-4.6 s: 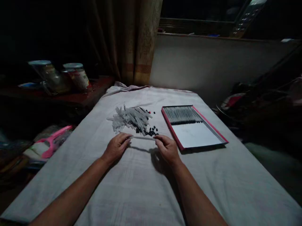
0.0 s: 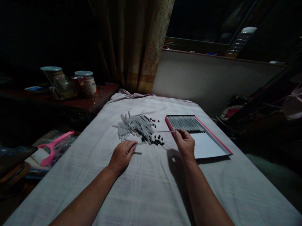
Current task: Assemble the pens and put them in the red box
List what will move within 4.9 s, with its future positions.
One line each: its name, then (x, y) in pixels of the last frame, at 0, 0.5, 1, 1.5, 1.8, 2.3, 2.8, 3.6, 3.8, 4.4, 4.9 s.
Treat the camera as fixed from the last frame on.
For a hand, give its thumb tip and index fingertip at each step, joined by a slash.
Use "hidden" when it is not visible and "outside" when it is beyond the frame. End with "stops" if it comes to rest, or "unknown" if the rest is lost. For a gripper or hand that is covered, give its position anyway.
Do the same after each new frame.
translucent pen barrel: (137, 144) (139, 145) (139, 146) (139, 145) (142, 149) (142, 149) (145, 152) stops
thin ink refill: (164, 132) (162, 141) hidden hidden hidden hidden hidden hidden hidden hidden hidden
small black end plug: hidden hidden hidden (161, 139) (156, 147) (158, 149) (154, 151) (153, 153) stops
left hand: (135, 146)/(137, 144) (135, 147)/(137, 144) (138, 149)/(139, 146) (137, 149)/(139, 146) (139, 152)/(142, 149) (140, 152)/(142, 149) (141, 154)/(144, 151) stops
right hand: (176, 130)/(174, 131) (174, 136)/(172, 139) (160, 141)/(156, 136) (163, 139)/(161, 139) (156, 148)/(154, 145) (158, 149)/(155, 145) (154, 151)/(153, 151) (154, 153)/(153, 156) (155, 154)/(153, 153) (155, 154)/(153, 156) (154, 154)/(153, 158)

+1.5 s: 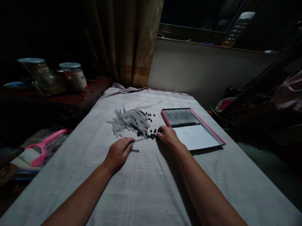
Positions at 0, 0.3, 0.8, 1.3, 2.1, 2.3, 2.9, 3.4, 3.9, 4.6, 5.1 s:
translucent pen barrel: (134, 141) (137, 144) (138, 144) (141, 146) (142, 148) (142, 147) (141, 147) (141, 148) (141, 149) (150, 148) (153, 148)
small black end plug: (157, 133) (151, 142) (154, 143) (150, 145) (149, 148) (149, 147) (148, 147) (148, 148) hidden hidden hidden
clear pen cap: hidden hidden hidden hidden hidden hidden hidden hidden hidden (115, 134) (131, 146)
left hand: (132, 144)/(134, 141) (134, 147)/(137, 144) (135, 148)/(137, 144) (137, 149)/(139, 146) (138, 150)/(140, 147) (137, 150)/(140, 147) (138, 150)/(140, 148) (138, 150)/(140, 148) (139, 152)/(141, 149) (117, 135)/(117, 135) (134, 150)/(131, 146)
right hand: (159, 133)/(157, 134) (152, 142)/(150, 139) (154, 144)/(150, 139) (150, 146)/(149, 145) (150, 148)/(149, 150) (150, 149)/(149, 147) (151, 148)/(149, 150) (149, 148)/(149, 152) (146, 150)/(143, 150) (161, 148)/(160, 146) (167, 143)/(166, 144)

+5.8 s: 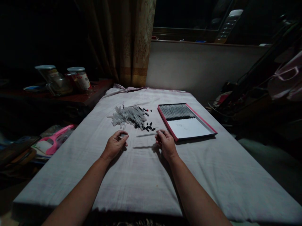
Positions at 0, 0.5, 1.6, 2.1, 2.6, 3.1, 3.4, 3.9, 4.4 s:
translucent pen barrel: (146, 135) (144, 137) (142, 140) (138, 142) (136, 141) (191, 109) (190, 109) stops
clear pen cap: (124, 136) (130, 140) (132, 141) (129, 141) (128, 139) hidden hidden hidden hidden
left hand: (130, 136)/(127, 135) (134, 141)/(131, 142) (135, 142)/(134, 143) (129, 134)/(132, 139) (129, 133)/(131, 138) (117, 121)/(119, 121) (125, 123)/(123, 121) (126, 124)/(125, 124) (125, 125)/(125, 125)
right hand: (157, 130)/(158, 132) (156, 131)/(156, 133) (151, 139)/(149, 140) (147, 143)/(144, 144) (145, 142)/(142, 144) (196, 112)/(195, 113) (195, 111)/(196, 113) (192, 114)/(192, 114) (191, 114)/(191, 114)

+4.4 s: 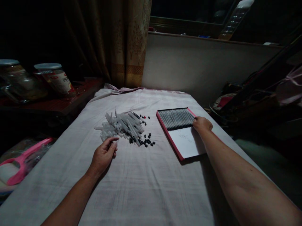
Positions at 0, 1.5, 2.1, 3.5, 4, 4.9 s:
translucent pen barrel: hidden (127, 142) (120, 143) (124, 142) (125, 143) (127, 145)
thin ink refill: hidden hidden (138, 118) (145, 134) (141, 137) hidden
left hand: (117, 143)/(118, 140) (120, 147)/(122, 141) (119, 146)/(122, 142) (117, 148)/(122, 143) (118, 148)/(122, 143) (121, 150)/(125, 144)
right hand: (194, 121)/(194, 120) (132, 137)/(132, 139) (143, 123)/(144, 122) (160, 126)/(159, 129) (151, 133)/(147, 131) (154, 137)/(151, 136)

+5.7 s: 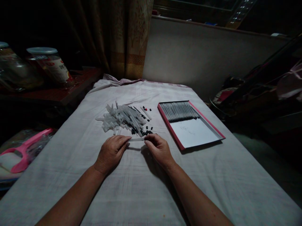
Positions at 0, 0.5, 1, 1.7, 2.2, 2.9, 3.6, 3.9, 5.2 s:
left hand: (128, 143)/(131, 139) (128, 144)/(131, 139) (129, 145)/(132, 141) (130, 145)/(133, 142) (130, 145)/(132, 142) (131, 146)/(133, 143) (130, 146)/(133, 142) (131, 147)/(134, 143) (119, 136)/(120, 133)
right hand: (146, 141)/(144, 140) (146, 142)/(143, 140) (146, 142)/(146, 149) (147, 145)/(145, 144) (147, 145)/(145, 145) (148, 145)/(146, 147) (147, 144)/(147, 151) (144, 147)/(141, 143) (152, 141)/(148, 139)

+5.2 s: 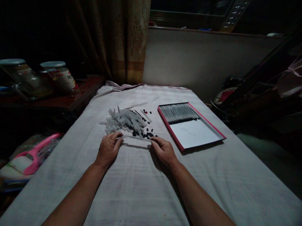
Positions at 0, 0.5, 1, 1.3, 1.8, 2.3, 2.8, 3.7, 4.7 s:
translucent pen barrel: (137, 139) (138, 142) (139, 146) (145, 134) (166, 113) (164, 112) hidden hidden hidden
clear pen cap: (121, 137) (128, 141) (132, 145) (136, 131) hidden hidden hidden hidden hidden
translucent pen barrel: (146, 116) (146, 116) (146, 116) (146, 116) (146, 116) (146, 116) (147, 117) (128, 135) (127, 136)
thin ink refill: hidden hidden hidden hidden hidden hidden hidden (143, 118) (139, 133)
left hand: (121, 138)/(122, 136) (127, 143)/(130, 140) (130, 148)/(133, 144) (129, 143)/(130, 133) (127, 141)/(128, 133) (127, 141)/(130, 135) (127, 141)/(131, 137) (124, 140)/(127, 135) (122, 140)/(126, 135)
right hand: (152, 142)/(148, 141) (152, 144)/(147, 143) (150, 148)/(147, 150) (159, 136)/(155, 137) (170, 113)/(170, 116) (165, 113)/(163, 114) (154, 120)/(153, 120) (151, 122)/(150, 122) (151, 124)/(149, 125)

